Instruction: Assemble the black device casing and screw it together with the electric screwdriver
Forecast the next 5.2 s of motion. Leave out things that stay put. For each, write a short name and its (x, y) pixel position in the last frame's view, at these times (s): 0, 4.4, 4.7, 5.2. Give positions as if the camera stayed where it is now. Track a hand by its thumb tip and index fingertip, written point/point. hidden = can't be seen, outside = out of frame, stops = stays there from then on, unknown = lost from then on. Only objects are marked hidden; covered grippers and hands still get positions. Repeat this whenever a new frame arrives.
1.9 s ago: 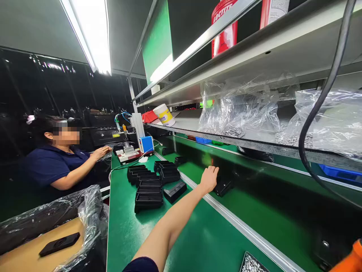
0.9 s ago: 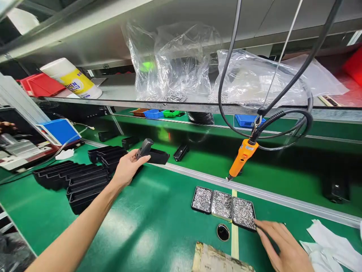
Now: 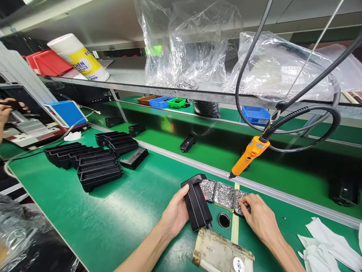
black device casing: (197, 202) (240, 271) (239, 264) (239, 264)
left hand: (189, 185)/(196, 186) outside/(242, 240) (226, 199)/(227, 197) (226, 187)/(224, 191)

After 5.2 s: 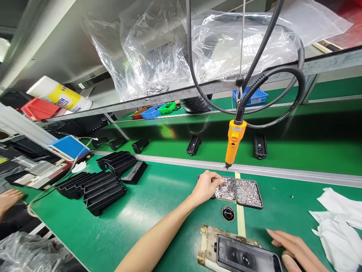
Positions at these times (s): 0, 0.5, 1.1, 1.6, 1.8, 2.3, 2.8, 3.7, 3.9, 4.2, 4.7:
black device casing: (248, 256) (251, 263) (250, 263) (218, 241) (218, 241) (218, 241) (218, 241) (218, 241) (218, 241) (221, 246) (217, 247)
orange electric screwdriver: (234, 142) (234, 142) (234, 142) (234, 142) (234, 142) (235, 141) (255, 155) (273, 162) (263, 181) (239, 206) (230, 205)
left hand: (224, 180)/(223, 184) (238, 244)/(237, 248) outside/(243, 257) (203, 194)/(206, 196) (203, 187)/(204, 188) (209, 188)/(209, 188) (207, 187)/(208, 187) (209, 191)/(210, 193) (218, 210)/(213, 208) (225, 229)/(222, 213) (224, 230)/(222, 211)

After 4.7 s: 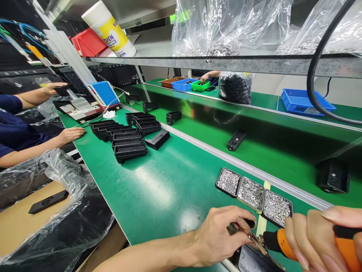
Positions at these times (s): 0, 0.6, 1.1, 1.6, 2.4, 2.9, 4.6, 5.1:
black device casing: (256, 261) (261, 266) (265, 271) outside (259, 261) (256, 261) outside outside
orange electric screwdriver: (344, 250) (331, 242) (340, 247) outside (336, 221) (303, 209) hidden hidden
left hand: (253, 240)/(257, 220) (250, 235)/(259, 219) (245, 238)/(253, 219) (244, 237)/(256, 220) (264, 269)/(253, 233) outside/(265, 255) outside/(262, 251) outside/(266, 255)

